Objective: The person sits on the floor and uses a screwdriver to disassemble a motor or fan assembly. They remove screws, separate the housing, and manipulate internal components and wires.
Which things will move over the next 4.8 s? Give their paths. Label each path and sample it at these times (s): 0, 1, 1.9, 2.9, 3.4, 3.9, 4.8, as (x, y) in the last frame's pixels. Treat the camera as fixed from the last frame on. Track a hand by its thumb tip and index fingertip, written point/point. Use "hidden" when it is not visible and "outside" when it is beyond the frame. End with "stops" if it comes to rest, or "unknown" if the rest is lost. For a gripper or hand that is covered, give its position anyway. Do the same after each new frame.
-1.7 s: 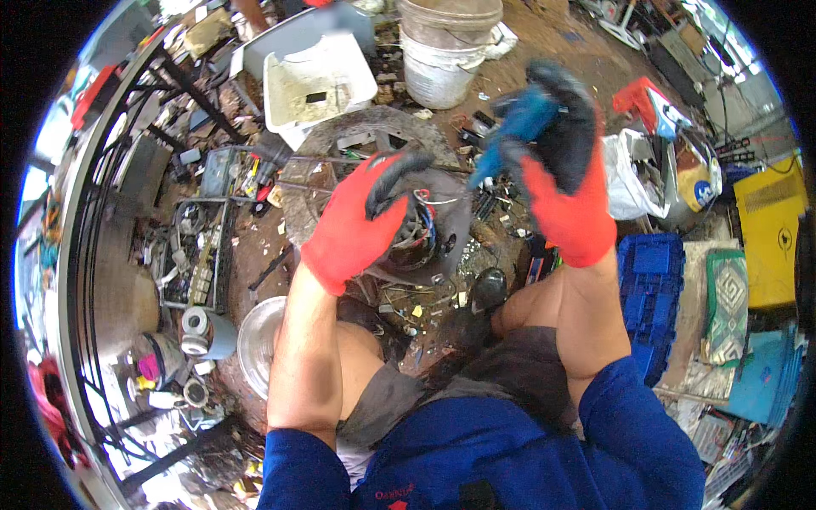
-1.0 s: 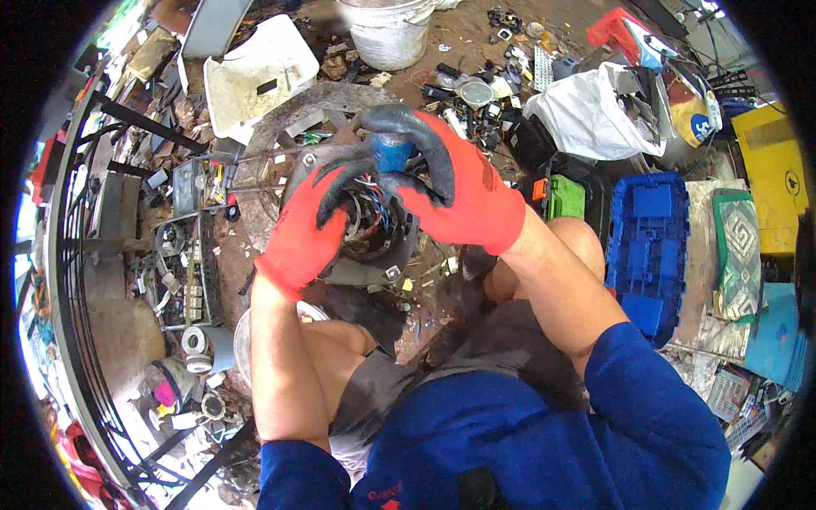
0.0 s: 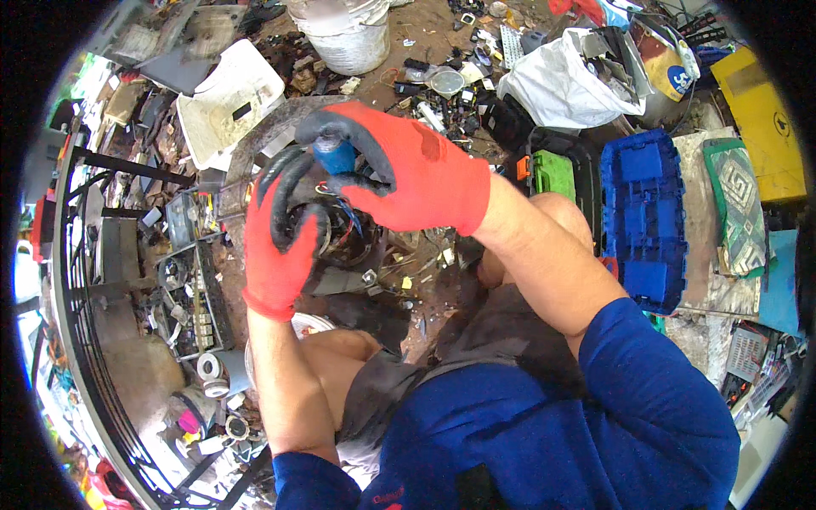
blue-handled screwdriver: (335, 157) (339, 181) hidden (337, 179) (331, 168) (342, 165) (359, 156)
motor assembly with gray housing and wires: (331, 227) (333, 216) (321, 226) stops
left hand: (318, 216)/(307, 170) (369, 196)/(353, 166) (371, 211)/(358, 176) (370, 199)/(356, 165) (366, 194)/(349, 159) (377, 202)/(348, 156) (375, 202)/(356, 169)
right hand: (349, 188)/(317, 121) (350, 166)/(350, 123) (361, 190)/(328, 136) (358, 198)/(327, 142) (346, 192)/(308, 140) (347, 197)/(316, 137) (364, 190)/(337, 109)

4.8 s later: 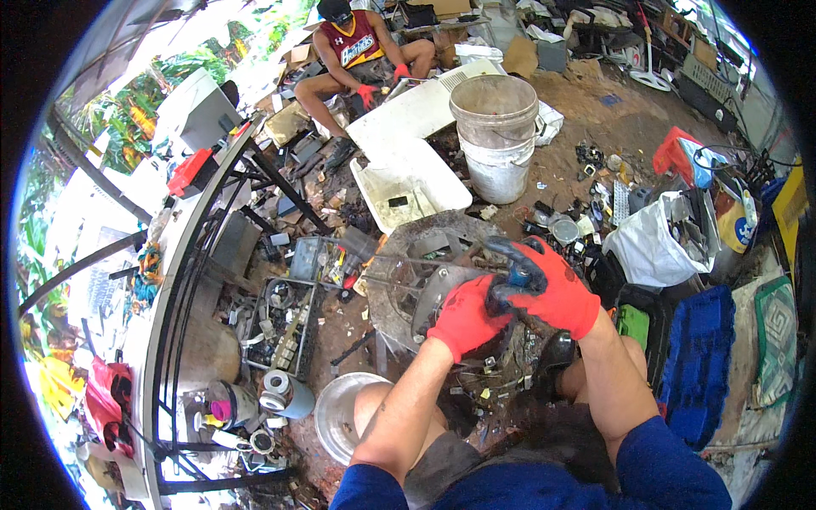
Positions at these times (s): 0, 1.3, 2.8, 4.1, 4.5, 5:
blue-handled screwdriver: (516, 278) (502, 317) (464, 339) (463, 339) (460, 335) (457, 330)
left hand: (508, 312)/(502, 286) (449, 327)/(458, 296) (449, 347)/(463, 322) (451, 345)/(465, 321) (452, 357)/(469, 323) (465, 361)/(480, 327)
right hand: (512, 300)/(511, 243) (509, 335)/(494, 286) (475, 350)/(457, 314) (474, 352)/(456, 316) (473, 357)/(455, 324) (457, 359)/(444, 335)

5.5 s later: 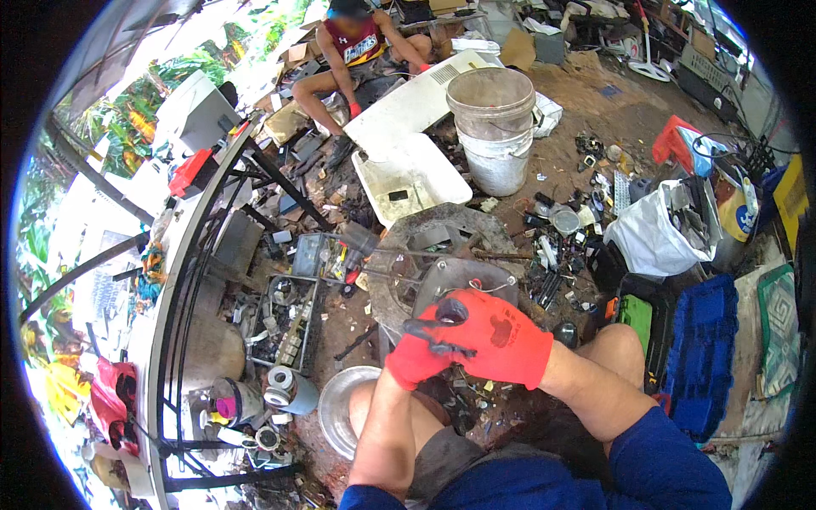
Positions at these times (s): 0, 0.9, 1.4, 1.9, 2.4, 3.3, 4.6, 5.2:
blue-handled screwdriver: (449, 315) (448, 308) (446, 313) (445, 318) (453, 313) (465, 311) (536, 278) (547, 271)
motor assembly with gray housing and wires: (467, 291) (464, 286) (458, 284) hidden hidden (456, 293) (469, 310) (461, 306)
left hand: (466, 357)/(470, 329) (452, 341)/(447, 319) (452, 349)/(458, 323) (461, 337)/(453, 302) (464, 333)/(456, 293) (468, 338)/(462, 299) (469, 333)/(485, 297) (474, 327)/(487, 301)
right hand: (455, 357)/(424, 326) (451, 352)/(428, 327) (451, 350)/(430, 322) (453, 336)/(439, 289) (454, 324)/(434, 289) (462, 335)/(439, 285) (531, 258)/(519, 226) (553, 254)/(543, 222)

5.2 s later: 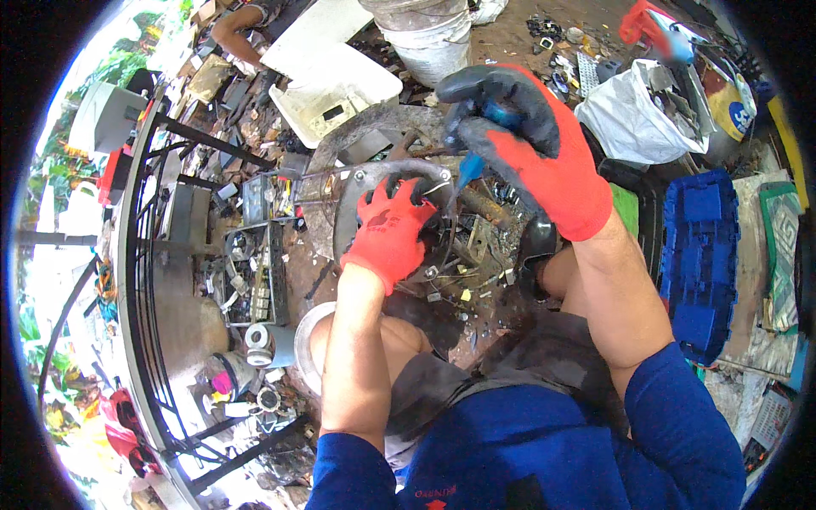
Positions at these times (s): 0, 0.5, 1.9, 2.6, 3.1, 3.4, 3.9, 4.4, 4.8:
blue-handled screwdriver: (476, 161) (462, 161) (470, 168) (441, 187) (441, 194) (443, 198) (436, 199) (424, 214) hidden
motor assembly with gray housing and wires: (398, 219) (397, 224) (421, 258) (416, 247) (416, 247) (416, 247) (416, 247) (411, 249) (412, 240)
left hand: (419, 242)/(429, 208) (380, 224)/(369, 191) (427, 294)/(385, 213) (436, 285)/(380, 206) (434, 286)/(381, 205) unknown
right hand: (481, 135)/(454, 90) (468, 117)/(455, 77) (447, 181)/(426, 140) (463, 226)/(453, 187) (461, 233)/(446, 194) (462, 235)/(447, 201) (456, 240)/(446, 208) (447, 257)/(426, 218) (380, 191)/(370, 148)

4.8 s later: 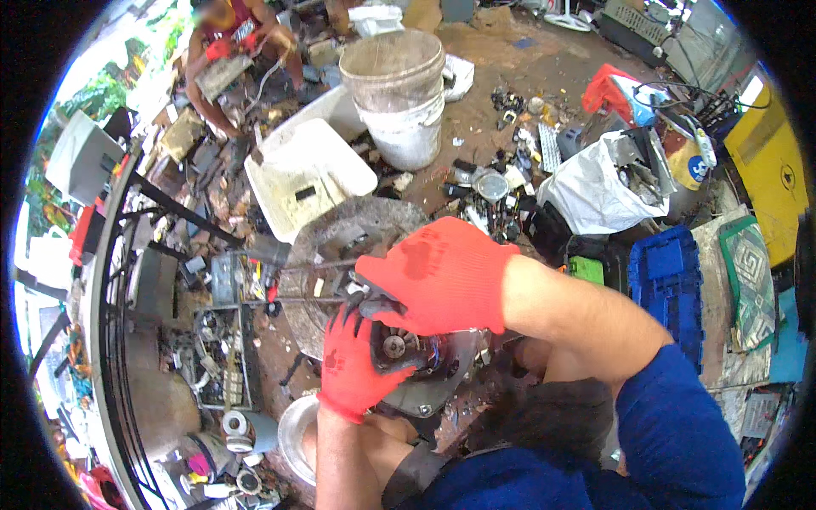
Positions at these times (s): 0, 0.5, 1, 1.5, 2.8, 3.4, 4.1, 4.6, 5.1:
blue-handled screwdriver: hidden hidden hidden hidden (356, 305) (369, 301) (368, 306) (375, 300) (376, 302)
motor assembly with gray housing and wires: (411, 349) (407, 341) (413, 338) (408, 342) (410, 338) (415, 333) (414, 332) (420, 326) (416, 336)
left hand: (412, 367)/(380, 314) (406, 344)/(359, 301) (393, 312)/(377, 292) (385, 302)/(370, 281) (383, 299)/(362, 276) (393, 301)/(371, 279) (394, 301)/(370, 279) (402, 301)/(378, 278) (401, 304)/(383, 287)
right hand: (393, 317)/(380, 271) (379, 313)/(344, 293) (369, 303)/(356, 264) (363, 298)/(349, 271) (347, 303)/(325, 266) (360, 295)/(343, 276) (353, 298)/(344, 262) (365, 297)/(346, 271) (367, 304)/(337, 263)

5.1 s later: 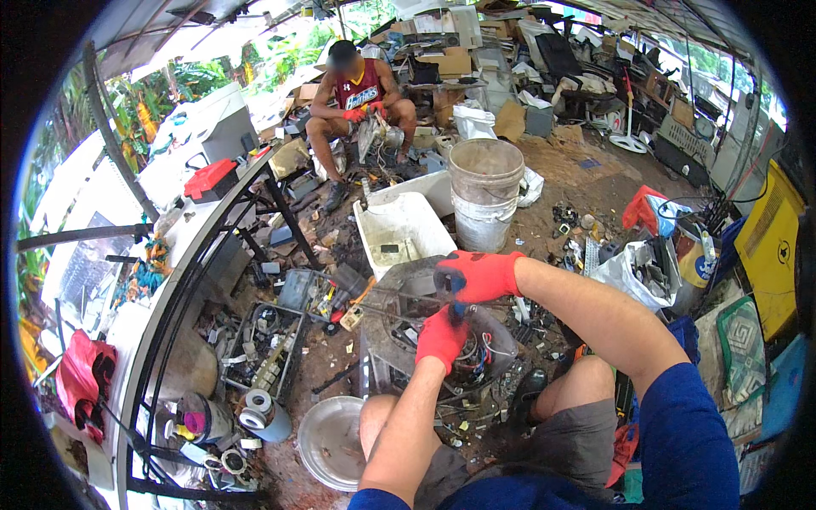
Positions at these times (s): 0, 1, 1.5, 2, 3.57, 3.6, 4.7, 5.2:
blue-handled screwdriver: (458, 303) (496, 299) (577, 259) (520, 297) hidden hidden hidden (529, 324)
motor assembly with gray housing and wires: (468, 349) (469, 353) (471, 350) (447, 340) (482, 337) (480, 338) (475, 339) (452, 347)
left hand: (465, 322)/(454, 311) (476, 328)/(464, 312) (483, 361)/(467, 326) (453, 350)/(435, 316) (484, 363)/(459, 313) (485, 363)/(461, 313) (479, 363)/(468, 327) (452, 361)/(440, 322)
right hand: (454, 301)/(439, 275) (512, 297)/(503, 272) (598, 260)/(609, 245) (523, 305)/(522, 287) (517, 297)/(490, 294) (518, 297)/(490, 293) (505, 302)/(487, 301) (537, 310)/(531, 286)

